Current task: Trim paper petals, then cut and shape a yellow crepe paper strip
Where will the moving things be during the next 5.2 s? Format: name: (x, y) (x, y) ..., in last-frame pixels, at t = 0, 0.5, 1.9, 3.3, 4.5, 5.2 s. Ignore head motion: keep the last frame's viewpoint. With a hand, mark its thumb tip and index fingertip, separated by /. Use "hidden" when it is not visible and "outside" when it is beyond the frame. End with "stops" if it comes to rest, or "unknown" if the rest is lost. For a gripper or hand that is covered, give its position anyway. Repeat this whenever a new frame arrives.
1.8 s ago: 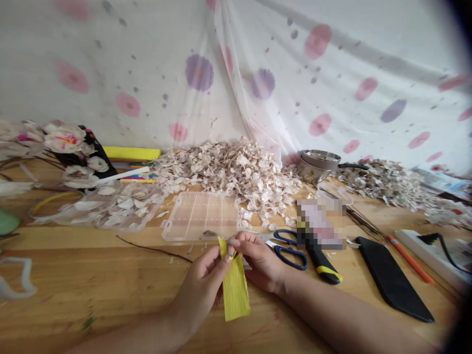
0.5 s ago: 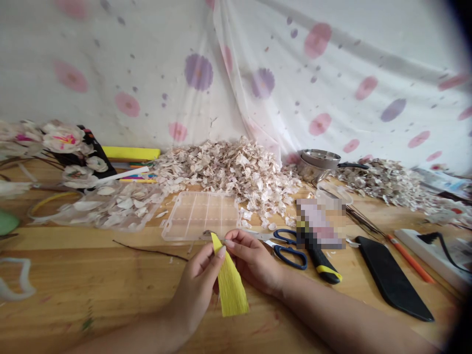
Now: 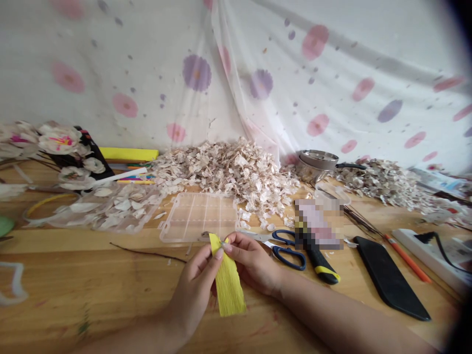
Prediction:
left hand: (227, 250)/(229, 257) (229, 250)/(230, 258) (229, 248)/(233, 250) (228, 249)/(233, 262) (227, 247)/(235, 252) (228, 249)/(235, 249)

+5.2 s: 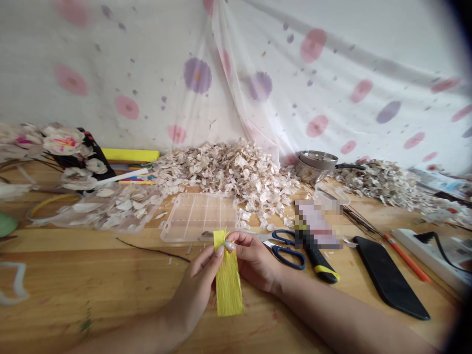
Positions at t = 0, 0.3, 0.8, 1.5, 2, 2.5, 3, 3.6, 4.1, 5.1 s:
yellow crepe paper strip: (228, 275) (223, 278) (226, 278) (226, 281) (237, 283) (235, 281) (230, 285) (230, 285) (227, 290) (240, 288)
left hand: (228, 247)/(235, 248) (224, 247)/(234, 245) (226, 246)/(236, 247) (228, 248)/(237, 253) (234, 254)/(236, 268) (234, 255)/(233, 270) (225, 253)/(231, 265) (226, 253)/(234, 261) (227, 253)/(236, 265) (232, 257)/(232, 276)

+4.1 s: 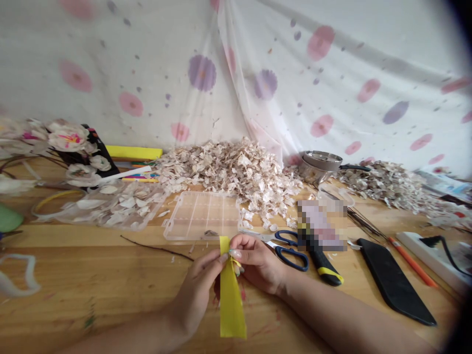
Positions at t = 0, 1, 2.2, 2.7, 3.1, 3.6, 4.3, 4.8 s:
yellow crepe paper strip: (231, 290) (243, 288) (239, 285) (229, 283) (238, 287) (239, 286) (246, 288) (245, 288)
left hand: (231, 253)/(239, 265) (235, 258)/(235, 276) (232, 254)/(238, 270) (231, 255)/(239, 263) (233, 253)/(235, 272) (233, 255)/(232, 274) (240, 259)/(239, 277) (239, 260)/(236, 281)
right hand: (234, 252)/(235, 252) (234, 250)/(231, 241) (235, 249)/(231, 246) (233, 247)/(226, 249) (236, 242)/(235, 251) (235, 241)/(237, 250) (233, 247)/(228, 239) (237, 253)/(229, 238)

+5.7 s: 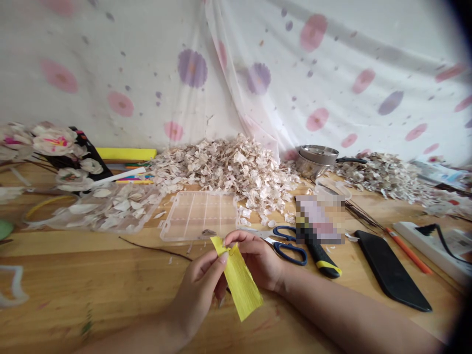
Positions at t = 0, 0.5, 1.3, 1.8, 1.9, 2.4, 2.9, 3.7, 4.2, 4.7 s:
yellow crepe paper strip: (238, 279) (238, 279) (238, 276) (238, 278) (237, 277) (225, 275) (226, 275) (224, 282) stops
left hand: (231, 254)/(229, 276) (230, 252)/(227, 277) (228, 251)/(228, 272) (228, 252)/(227, 273) (228, 252)/(228, 272) (230, 249)/(234, 249) (231, 252)/(236, 248) (229, 249)/(233, 241) (231, 251)/(234, 244) (234, 254)/(234, 253)
right hand: (234, 250)/(228, 244) (231, 247)/(228, 241) (229, 245)/(229, 243) (233, 237)/(234, 243) (233, 236)/(235, 242) (231, 240)/(233, 236) (233, 238)/(237, 238) (236, 242)/(231, 238) (230, 257)/(226, 245) (228, 257)/(223, 247)

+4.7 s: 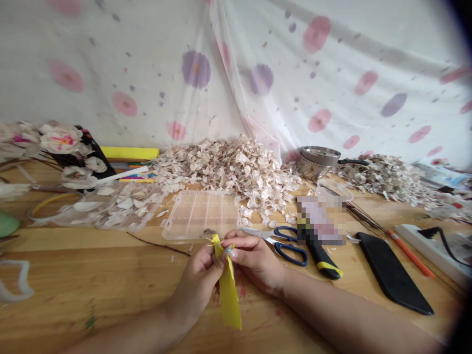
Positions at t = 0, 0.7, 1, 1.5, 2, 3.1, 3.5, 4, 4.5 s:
yellow crepe paper strip: (228, 283) (220, 297) (222, 293) (222, 291) (228, 291) (222, 298) (230, 295) (235, 297) (238, 295)
left hand: (236, 252)/(235, 252) (233, 261)/(238, 271) (235, 262)/(235, 279) (235, 256)/(230, 283) (237, 258)/(233, 279) (238, 269)/(232, 297) (235, 272)/(238, 297) (239, 260)/(240, 282) (240, 262)/(243, 273)
right hand: (230, 256)/(224, 246) (235, 269)/(229, 254) (236, 266)/(232, 253) (234, 260)/(228, 248) (233, 253)/(226, 252) (234, 272)/(227, 265) (232, 263)/(226, 273) (234, 248)/(221, 261) (237, 252)/(234, 262)

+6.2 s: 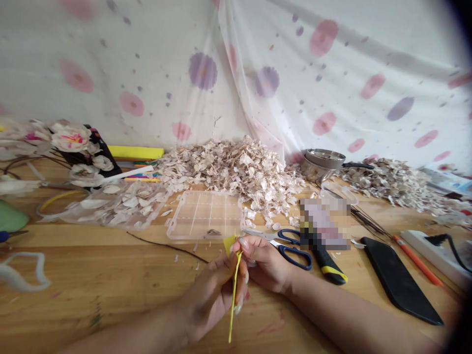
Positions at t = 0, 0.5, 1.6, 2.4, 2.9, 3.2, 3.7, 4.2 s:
yellow crepe paper strip: (235, 287) (234, 288) (238, 293) (249, 270) (249, 271) (249, 274) (245, 280) (247, 285)
left hand: (245, 254)/(246, 277) (244, 256)/(245, 275) (243, 260)/(244, 268) (242, 259)/(243, 266) (239, 259)/(243, 270) (240, 261)/(242, 272) (238, 257)/(238, 265) (239, 261)/(240, 272)
right hand: (244, 243)/(233, 253) (244, 243)/(235, 254) (243, 256)/(233, 255) (240, 240)/(237, 246) (239, 239)/(235, 248) (238, 241)/(239, 249) (235, 244)/(236, 246) (232, 244)/(234, 249)

